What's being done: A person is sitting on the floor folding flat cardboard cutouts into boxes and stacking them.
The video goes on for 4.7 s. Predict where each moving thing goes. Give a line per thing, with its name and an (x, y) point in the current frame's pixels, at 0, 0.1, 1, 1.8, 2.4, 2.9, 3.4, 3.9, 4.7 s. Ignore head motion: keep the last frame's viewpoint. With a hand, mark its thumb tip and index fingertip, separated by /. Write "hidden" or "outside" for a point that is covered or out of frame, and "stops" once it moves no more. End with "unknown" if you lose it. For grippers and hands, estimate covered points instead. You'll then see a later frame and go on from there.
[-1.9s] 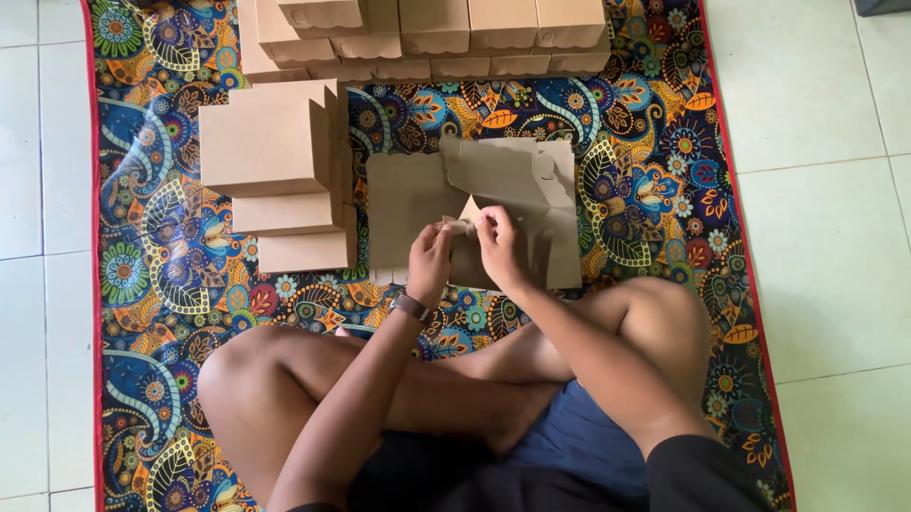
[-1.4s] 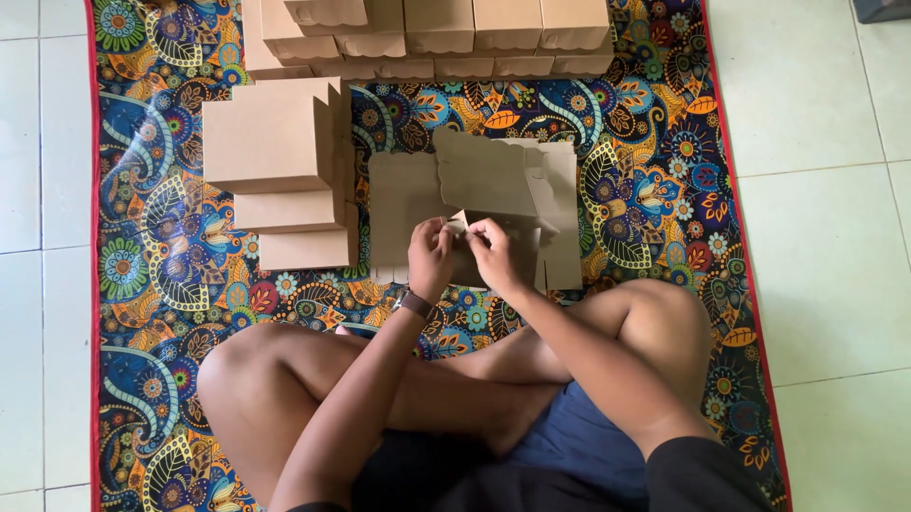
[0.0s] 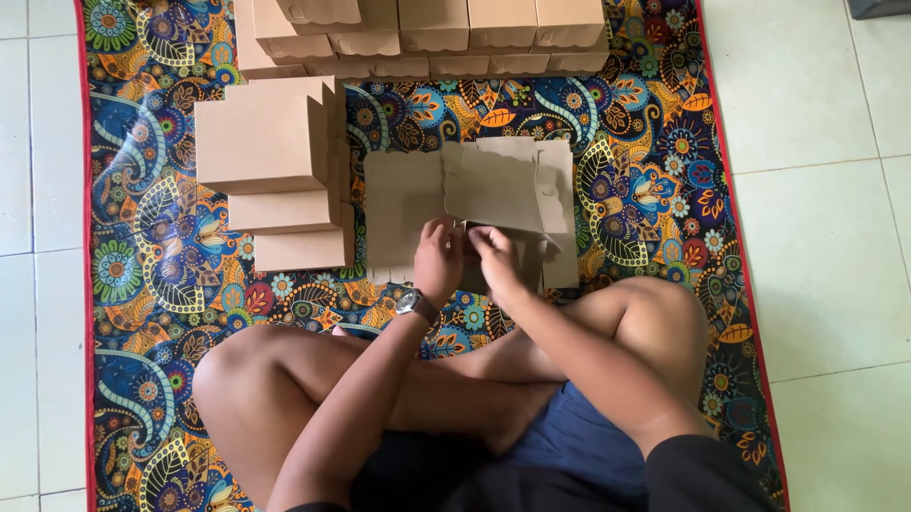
brown cardboard box with scalloped lid: (495, 216) (496, 216) (459, 177) (423, 197) (426, 208) (429, 208) (430, 207) (465, 206) (469, 222)
left hand: (458, 234)/(455, 237) (462, 237)/(459, 239) (414, 200)/(412, 189) (438, 209)/(428, 196) (474, 239)/(475, 214) (468, 233)/(473, 218) (470, 235)/(470, 218) (454, 225)/(451, 213) (433, 213)/(430, 194)
right hand: (467, 234)/(462, 233) (465, 234)/(466, 228) (501, 191)/(525, 172) (454, 269)/(468, 218) (496, 228)/(494, 224) (490, 223)/(487, 240) (479, 226)/(483, 220) (481, 225)/(501, 203) (481, 218)/(487, 220)

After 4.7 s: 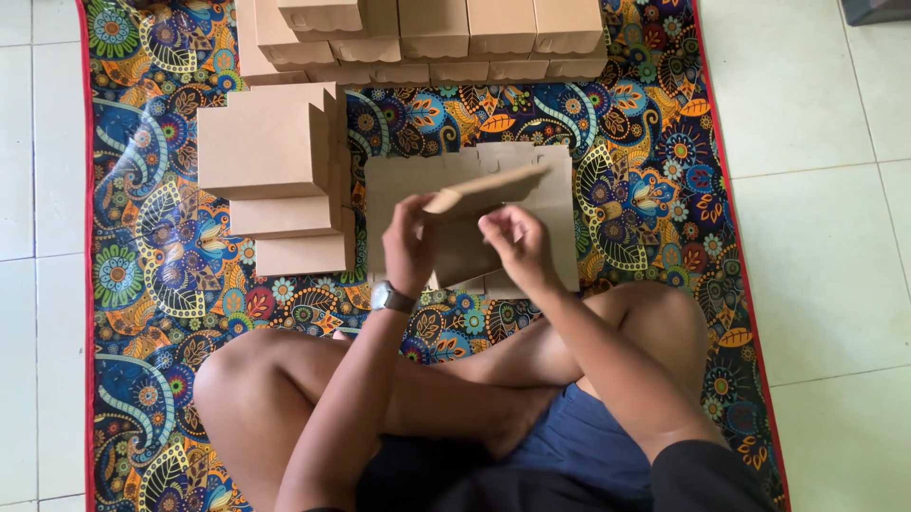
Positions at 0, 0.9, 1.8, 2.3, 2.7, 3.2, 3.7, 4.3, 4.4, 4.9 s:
brown cardboard box with scalloped lid: (467, 225) (488, 218) (491, 219) (470, 226) (447, 214) (440, 214) (442, 213) (461, 227) (465, 228) (472, 234)
left hand: (431, 216)/(428, 197) (468, 228)/(466, 229) (474, 233)/(457, 209) (411, 205)/(411, 189) (470, 224)/(453, 230) (468, 233)/(467, 221) (482, 253)/(466, 217) (413, 228)/(402, 176) (412, 231)/(415, 185) (423, 237)/(439, 218)
right hand: (479, 221)/(485, 223) (477, 231)/(477, 235) (477, 233)/(473, 233) (531, 194)/(573, 172) (491, 212)/(491, 212) (480, 226)/(482, 229) (475, 227)/(488, 205) (505, 234)/(505, 192) (506, 225)/(506, 181) (533, 229)/(501, 203)

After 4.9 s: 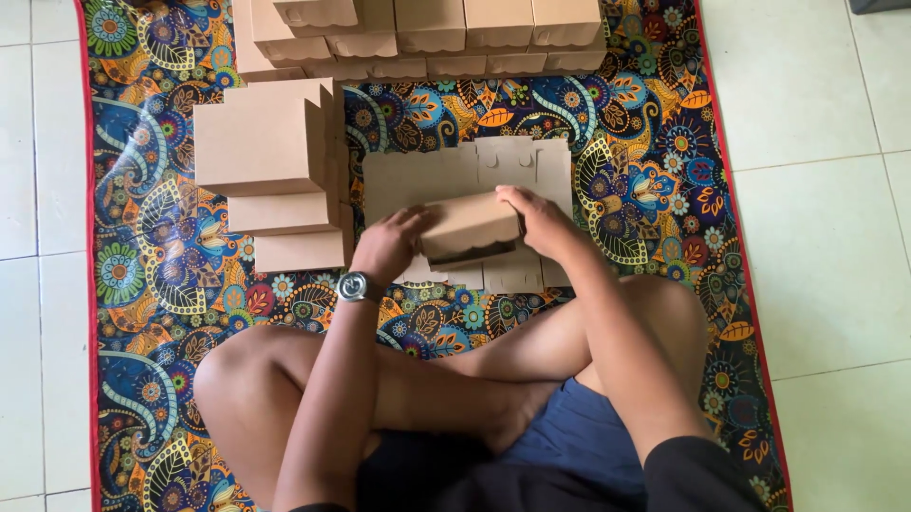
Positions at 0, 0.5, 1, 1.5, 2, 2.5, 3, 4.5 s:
brown cardboard box with scalloped lid: (468, 230) (467, 231) (456, 219) (453, 219) (454, 219) (454, 219) (451, 225) outside
left hand: (419, 234)/(435, 216) (416, 269)/(437, 221) (460, 260)/(438, 212) (452, 257)/(436, 209) (450, 259)/(436, 209) (440, 261)/(437, 208) (439, 238)/(396, 200) (413, 191)/(402, 171)
right hand: (530, 225)/(497, 199) (518, 242)/(498, 217) (490, 230)/(498, 192) (489, 228)/(495, 203) (488, 230)/(494, 205) (485, 233)/(495, 205) (488, 236)/(501, 186) outside

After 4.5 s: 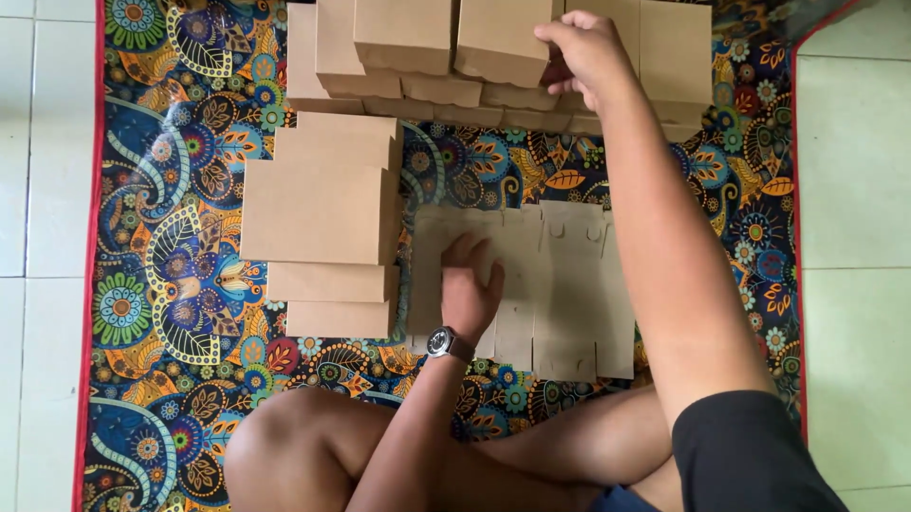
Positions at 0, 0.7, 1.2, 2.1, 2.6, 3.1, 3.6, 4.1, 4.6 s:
flat brown cardboard box cutout: (524, 287) (524, 287) (524, 287) (524, 287) (528, 280) (551, 328) (641, 484) (589, 308) (515, 269)
left hand: (498, 266)/(489, 242) (502, 264)/(495, 243) (505, 269)/(497, 246) (530, 365)/(537, 324) (528, 324)/(522, 324) (537, 343)/(539, 337) (614, 431)/(638, 453) (489, 291)/(455, 268) (460, 277)/(451, 269)
right hand: (541, 29)/(541, 34) (460, 14)/outside (416, 43)/(420, 59) unknown

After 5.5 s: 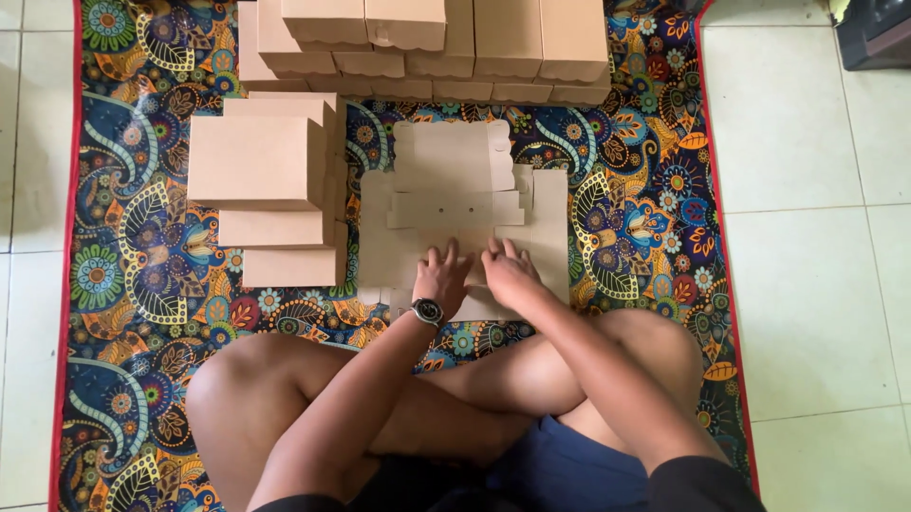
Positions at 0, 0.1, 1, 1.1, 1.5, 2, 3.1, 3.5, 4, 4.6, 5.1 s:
left hand: (464, 289)/(468, 258) (464, 288)/(468, 258) (472, 306)/(465, 253) (473, 306)/(464, 253) (468, 308)/(466, 255) (409, 259)/(405, 260) (421, 276)/(429, 257) (438, 307)/(435, 263) (437, 254)/(435, 253) (418, 241)/(383, 203) (439, 260)/(428, 244)
right hand: (503, 279)/(487, 256) (503, 294)/(488, 276) (509, 311)/(491, 304) (504, 316)/(485, 311) (490, 306)/(485, 296) (452, 283)/(456, 275) (446, 307)/(452, 274) (447, 314)/(455, 276) (491, 256)/(495, 241) (514, 250)/(532, 221) (495, 263)/(480, 237)

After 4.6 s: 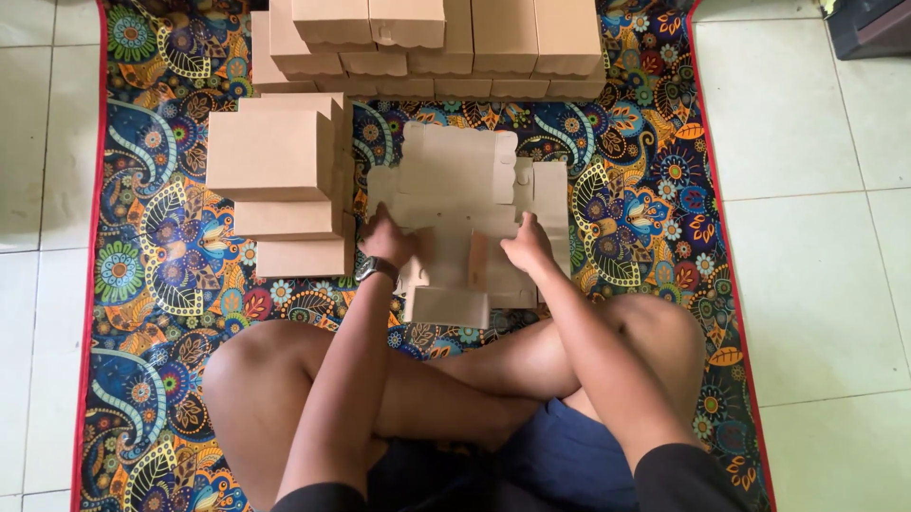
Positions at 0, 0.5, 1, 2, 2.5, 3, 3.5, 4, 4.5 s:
flat brown cardboard box cutout: (454, 225) (448, 221) (452, 231) (465, 269) (463, 269) (470, 272) (467, 268) (464, 264) (477, 225)
left hand: (416, 236)/(382, 200) (437, 255)/(427, 239) (439, 232)/(430, 245) (423, 241)/(402, 232) (433, 242)/(430, 231) (434, 230)/(420, 213) (431, 226)/(428, 197) (425, 220)/(420, 190) (474, 275)/(470, 263)
right hand: (509, 241)/(527, 214) (492, 256)/(477, 230) (476, 251)/(477, 242) (515, 231)/(521, 212) (500, 248)/(489, 224) (498, 234)/(511, 213) (490, 232)/(489, 194) (505, 222)/(505, 193) (499, 257)/(480, 250)

